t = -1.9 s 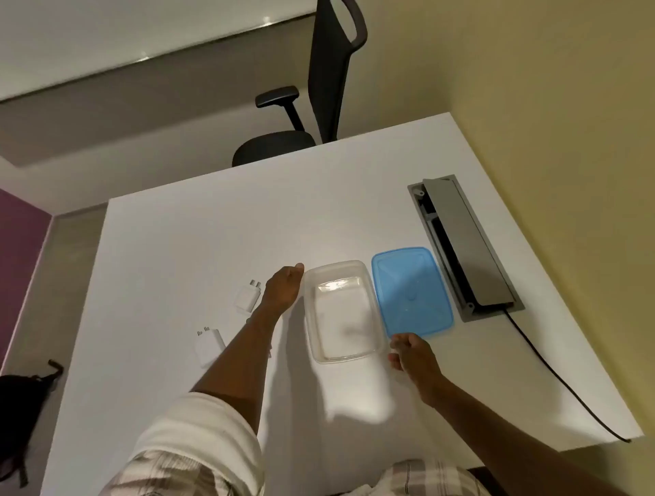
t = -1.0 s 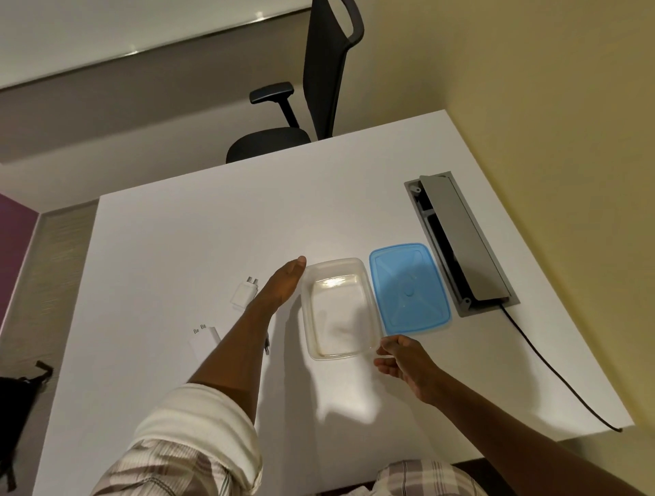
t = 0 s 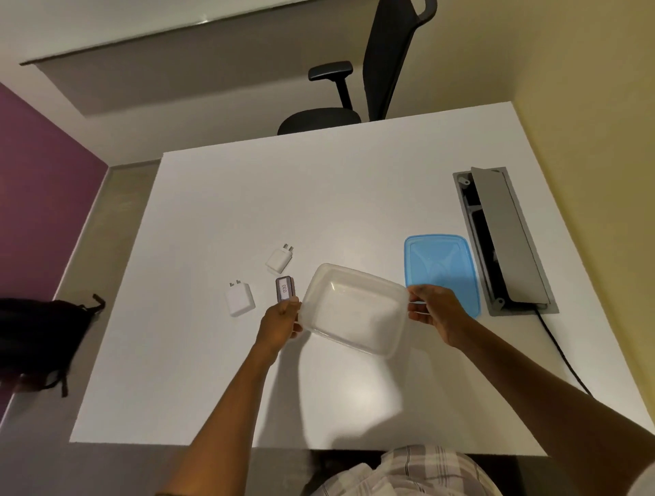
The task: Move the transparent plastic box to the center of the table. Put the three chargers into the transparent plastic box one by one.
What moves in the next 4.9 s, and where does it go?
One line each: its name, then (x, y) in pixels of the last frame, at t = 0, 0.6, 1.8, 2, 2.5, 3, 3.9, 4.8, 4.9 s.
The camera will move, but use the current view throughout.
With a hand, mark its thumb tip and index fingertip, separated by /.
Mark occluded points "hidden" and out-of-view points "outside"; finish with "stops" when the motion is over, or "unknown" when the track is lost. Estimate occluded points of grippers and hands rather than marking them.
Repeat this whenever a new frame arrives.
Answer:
large white charger: (239, 299) (239, 299) (239, 299) (239, 299) (233, 301) (244, 323) (298, 311) (323, 317) (320, 318)
left hand: (295, 301)/(303, 312) (302, 331)/(307, 333) (242, 358)/(220, 338) stops
right hand: (409, 289)/(406, 292) (404, 286)/(402, 291) (247, 325)/(250, 301) (234, 319)/(242, 289) (225, 317)/(231, 284) (236, 341)/(242, 309) (287, 332)/(306, 295) (326, 337)/(329, 305) (329, 336)/(327, 305)

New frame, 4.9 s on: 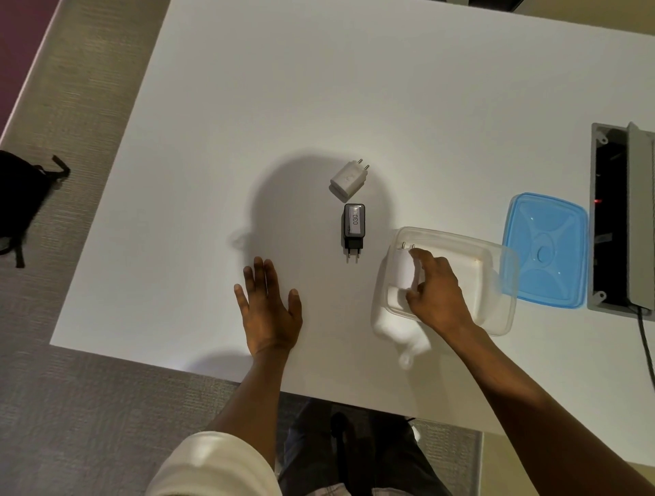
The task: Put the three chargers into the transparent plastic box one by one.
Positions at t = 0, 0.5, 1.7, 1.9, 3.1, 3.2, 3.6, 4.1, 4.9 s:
black charger: (354, 226) (353, 228) (329, 248) (370, 254) (429, 277) stops
small white charger: (349, 180) (349, 180) (349, 180) (349, 180) (349, 180) (349, 180) (347, 179) (336, 180) (319, 265)
right hand: (410, 294)/(413, 255) (376, 222)/(345, 215) (322, 262)/(333, 229) (360, 272)/(381, 234) (434, 258)/(442, 244) (416, 231)/(424, 218) (337, 183)/(366, 171) (328, 194)/(342, 171) (315, 276)/(321, 244)

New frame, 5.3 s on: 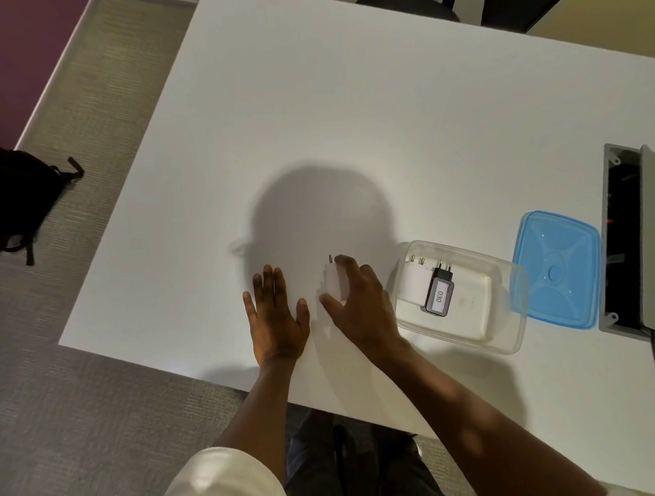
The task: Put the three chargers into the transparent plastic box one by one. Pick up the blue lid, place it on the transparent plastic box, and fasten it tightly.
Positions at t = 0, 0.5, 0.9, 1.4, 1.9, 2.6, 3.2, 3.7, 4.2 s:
blue plastic lid: (556, 269) (556, 269) (556, 269) (556, 269) (556, 269) (556, 269) (556, 269) (556, 275) (541, 275)
small white charger: (335, 281) (456, 279) (466, 294) (460, 295) (462, 296) (462, 303) stops
left hand: (299, 298)/(272, 271) (297, 299)/(271, 271) (298, 299)/(272, 270) (297, 299)/(271, 270) (298, 301)/(272, 272) (343, 278)/(344, 261) (493, 235)/(509, 242) (562, 233)/(541, 216) (540, 245)/(521, 238)
right hand: (323, 292)/(342, 256) (437, 286)/(467, 255) (447, 301)/(477, 275) (445, 305)/(469, 283) (447, 308)/(470, 283) (497, 312)/(507, 294) (598, 336)/(607, 331) (599, 336)/(609, 330) (594, 307)/(596, 307)

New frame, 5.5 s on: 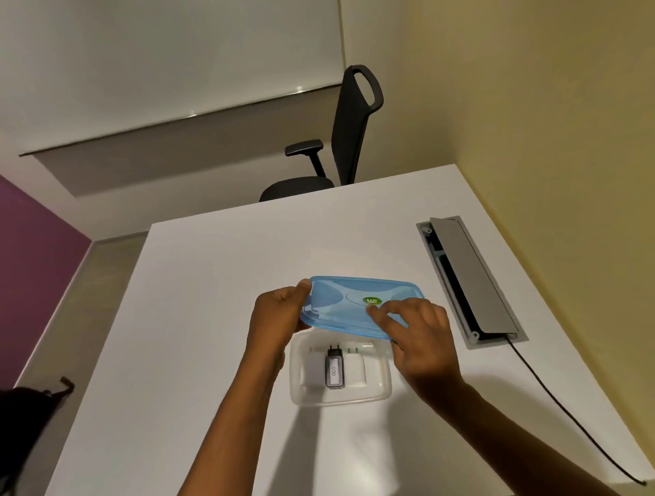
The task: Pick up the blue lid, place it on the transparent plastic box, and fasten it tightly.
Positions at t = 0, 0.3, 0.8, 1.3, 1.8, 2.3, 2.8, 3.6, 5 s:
blue plastic lid: (363, 306) (340, 325) (336, 349) (337, 367) stops
left hand: (307, 284)/(314, 299) (288, 326)/(285, 315) (287, 364)/(280, 344) (298, 381)/(294, 361) (300, 381)/(296, 361) (302, 378)/(289, 346) (330, 377)/(295, 336) (315, 401)/(314, 330) (335, 363)/(312, 333)
right hand: (397, 332)/(374, 307) (358, 369)/(357, 315) (378, 361)/(389, 338) (373, 386)/(380, 365) (376, 383)/(378, 356) (371, 375)/(380, 337) (369, 409)/(387, 361) (368, 389)/(362, 329) (342, 360)/(360, 326)

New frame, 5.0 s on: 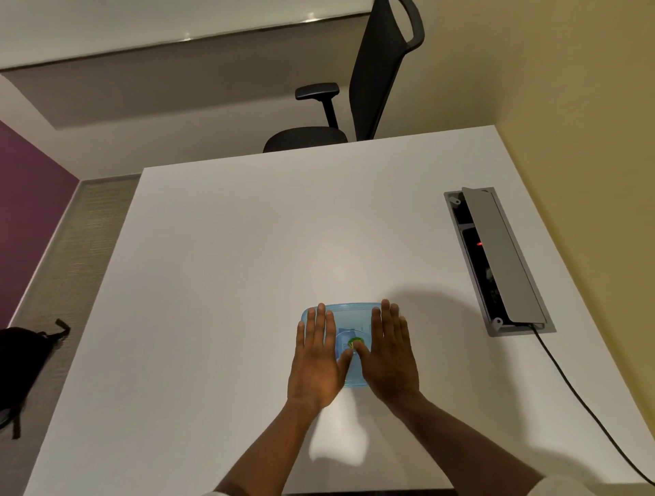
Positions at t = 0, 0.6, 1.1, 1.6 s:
left hand: (352, 345)/(327, 310) (348, 346)/(326, 311) (346, 329)/(330, 297) (310, 306)/(312, 311)
right hand: (358, 341)/(380, 306) (359, 342)/(379, 309) (381, 322)/(386, 299) (393, 306)/(397, 311)

